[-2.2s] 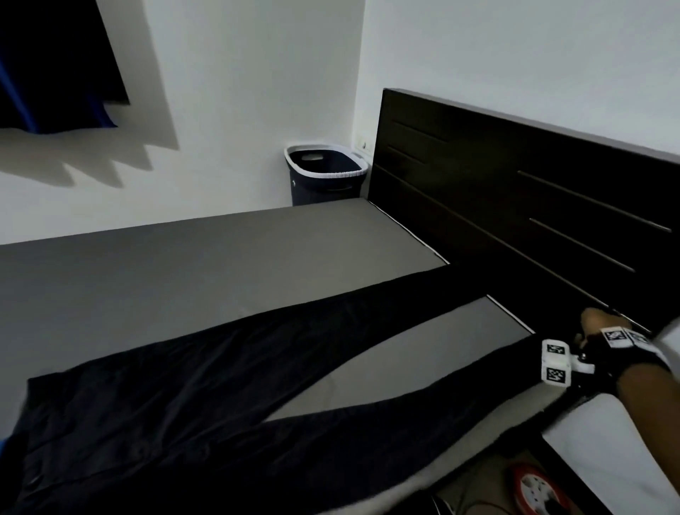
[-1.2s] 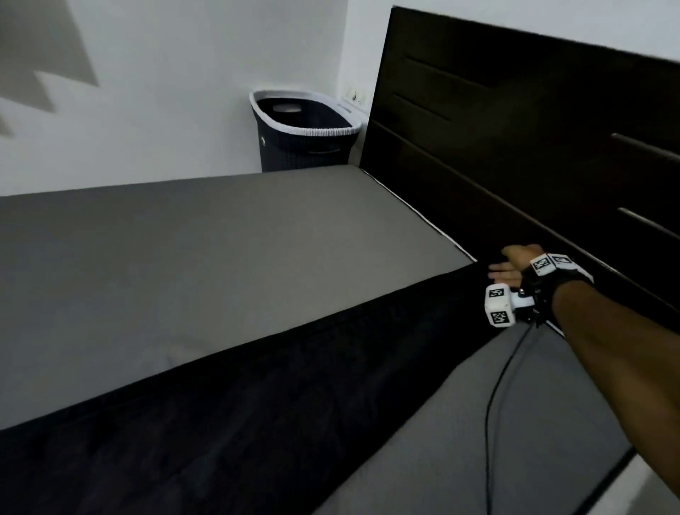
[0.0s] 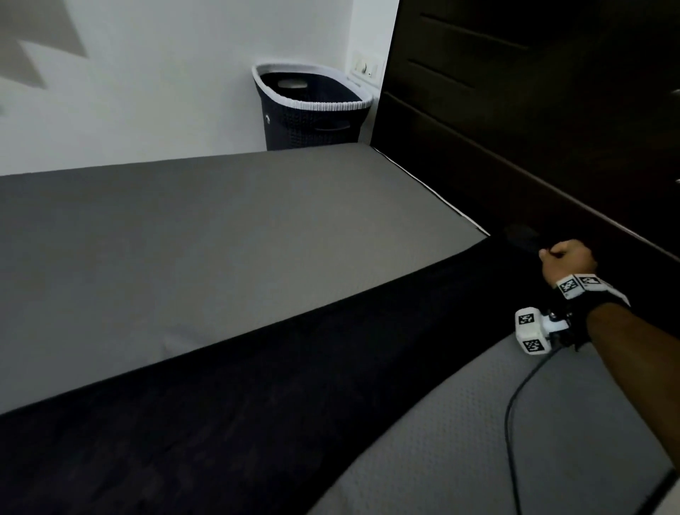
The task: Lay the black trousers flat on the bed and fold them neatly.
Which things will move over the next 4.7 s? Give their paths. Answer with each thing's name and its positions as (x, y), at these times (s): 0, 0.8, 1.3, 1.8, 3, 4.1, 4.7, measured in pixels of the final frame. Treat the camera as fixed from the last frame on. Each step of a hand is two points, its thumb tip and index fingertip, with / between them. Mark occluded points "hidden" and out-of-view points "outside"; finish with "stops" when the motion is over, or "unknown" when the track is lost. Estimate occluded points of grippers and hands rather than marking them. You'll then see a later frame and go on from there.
black trousers: hidden (297, 388) (297, 388) (297, 377) (323, 374) (171, 442) (89, 482)

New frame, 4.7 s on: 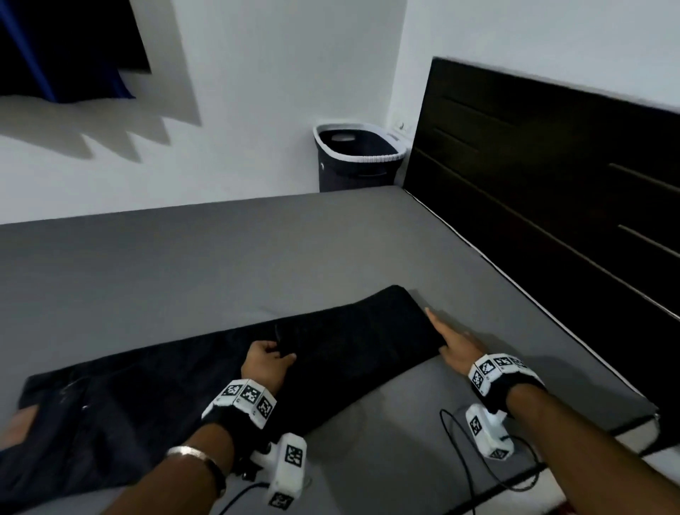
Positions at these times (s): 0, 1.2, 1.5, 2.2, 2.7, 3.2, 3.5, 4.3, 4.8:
black trousers: (223, 377) (226, 392) (226, 392) (226, 392) (232, 392) (218, 395) (183, 406) (170, 416) (150, 415)
left hand: (297, 354)/(277, 346) (223, 499)/(206, 467) (174, 492)/(156, 419) (273, 426)/(257, 371) (323, 447)/(301, 371) (322, 436)/(300, 372) (245, 345)/(272, 357) (132, 388)/(127, 397) (35, 441)/(25, 424)
right hand: (443, 345)/(426, 303) (214, 507)/(210, 440) (201, 499)/(200, 437) (383, 376)/(385, 366) (420, 337)/(433, 341) (416, 313)/(422, 309) (351, 275)/(361, 264) (244, 410)/(269, 381) (216, 431)/(228, 396)

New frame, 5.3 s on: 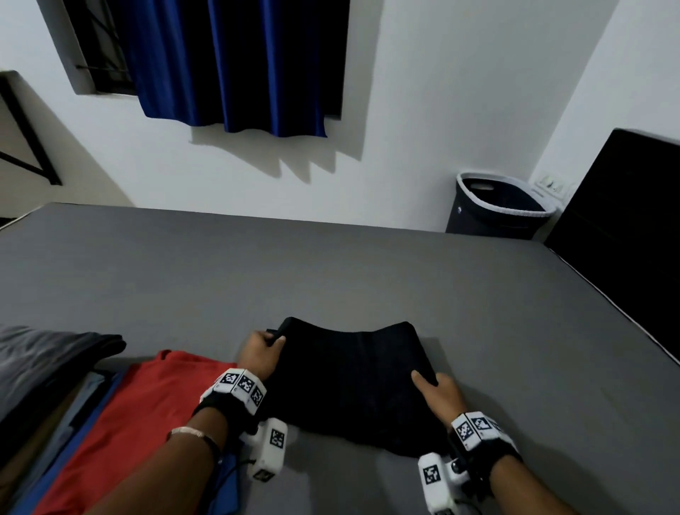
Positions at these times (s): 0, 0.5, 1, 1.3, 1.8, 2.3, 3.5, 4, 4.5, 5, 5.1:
black trousers: (348, 382) (347, 384) (340, 384) (340, 384) (349, 387) (373, 398) (357, 400) (351, 396) (332, 391) (331, 404) (331, 404)
left hand: (282, 337)/(279, 346) (266, 349)/(262, 343) (334, 365)/(333, 343) (335, 363)/(315, 331) (299, 348)/(263, 345) (318, 346)/(300, 343) (336, 343)/(363, 363) (366, 377)/(365, 369) (297, 392)/(300, 382) (310, 401)/(316, 364) (332, 385)/(344, 355)
right hand: (411, 373)/(416, 383) (414, 382)/(422, 382) (350, 364)/(351, 330) (360, 369)/(369, 341) (407, 384)/(424, 387) (443, 398)/(437, 390) (341, 383)/(332, 386) (368, 406)/(381, 372) (304, 430)/(315, 382) (327, 423)/(331, 376) (326, 424)/(331, 376)

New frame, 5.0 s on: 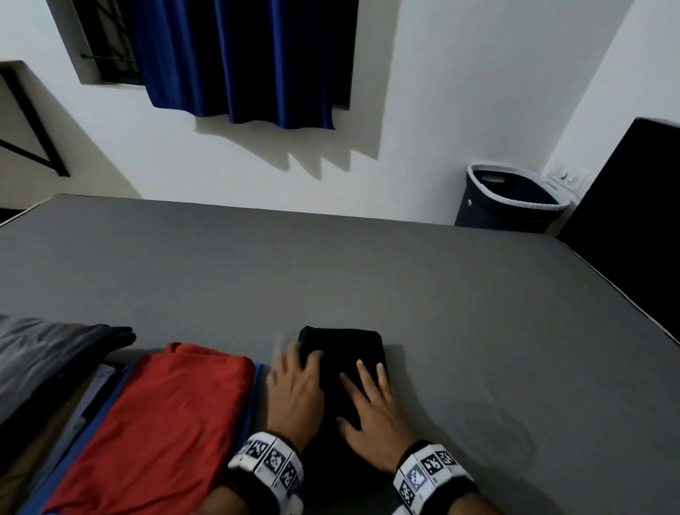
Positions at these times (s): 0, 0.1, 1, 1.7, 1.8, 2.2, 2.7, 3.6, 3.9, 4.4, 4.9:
black trousers: (340, 395) (340, 395) (340, 395) (340, 395) (342, 405) (341, 414) (346, 441) (185, 433) (171, 442) (178, 436) (178, 436)
left hand: (321, 397)/(327, 359) (344, 381)/(355, 351) (349, 400)/(340, 364) (328, 392)/(297, 356) (319, 396)/(283, 371) (322, 391)/(303, 407) (328, 421)/(317, 409) (148, 417)/(137, 411) (164, 397)/(142, 365) (191, 424)/(176, 385) (175, 445)/(172, 398)
right hand: (339, 419)/(342, 371) (337, 420)/(342, 372) (353, 408)/(345, 371) (355, 414)/(356, 377) (359, 419)/(374, 376) (368, 402)/(372, 406) (359, 443)/(364, 426) (204, 431)/(223, 408) (194, 397)/(207, 349) (184, 415)/(182, 383) (168, 425)/(177, 394)

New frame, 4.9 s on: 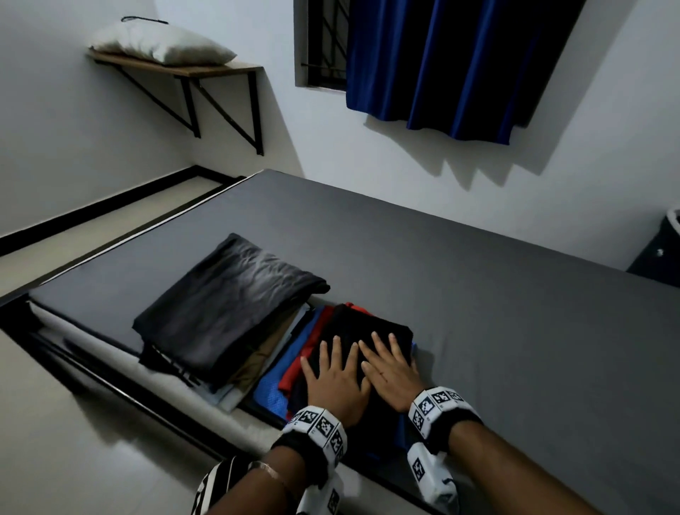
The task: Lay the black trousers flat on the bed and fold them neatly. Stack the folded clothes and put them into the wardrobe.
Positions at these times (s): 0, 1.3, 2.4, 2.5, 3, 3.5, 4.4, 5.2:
black trousers: (356, 377) (356, 377) (356, 377) (356, 377) (351, 372) (352, 371) (347, 365) (418, 262)
stack of folded red and blue clothes: (295, 366) (295, 366) (295, 366) (295, 366) (304, 363) (307, 361) (306, 347) (387, 238)
left hand: (369, 376)/(356, 342) (384, 398)/(360, 356) (326, 384)/(287, 386) (323, 382)/(285, 386) (312, 386)/(288, 409) (334, 382)/(320, 392) (318, 359)/(322, 373) (375, 232)/(379, 244)
right hand: (361, 360)/(360, 341) (381, 376)/(376, 343) (372, 335)/(375, 307) (370, 336)/(376, 314) (370, 337)/(377, 324) (364, 335)/(367, 334) (368, 328)/(367, 335) (466, 239)/(453, 256)

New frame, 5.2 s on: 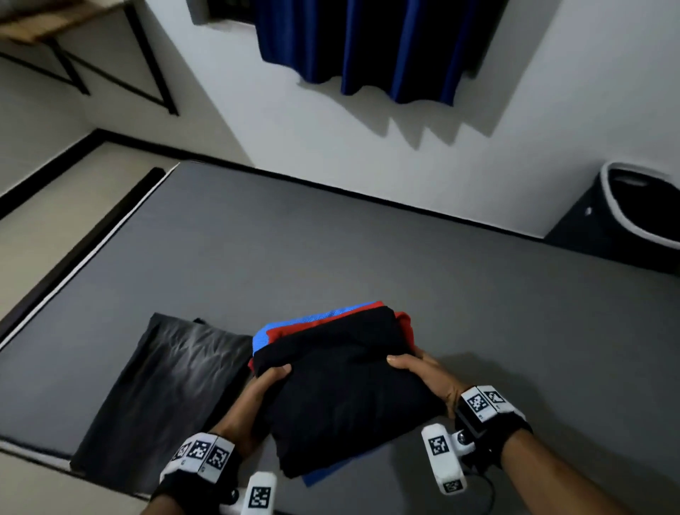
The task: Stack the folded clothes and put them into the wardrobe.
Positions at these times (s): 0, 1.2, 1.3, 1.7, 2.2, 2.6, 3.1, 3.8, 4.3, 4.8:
black trousers: (345, 384) outside outside hidden hidden hidden hidden hidden hidden hidden
stack of folded red and blue clothes: (319, 320) outside outside outside hidden hidden hidden hidden hidden hidden
left hand: (298, 365)/(306, 360) outside outside unknown
right hand: (389, 362)/(383, 348) outside outside unknown

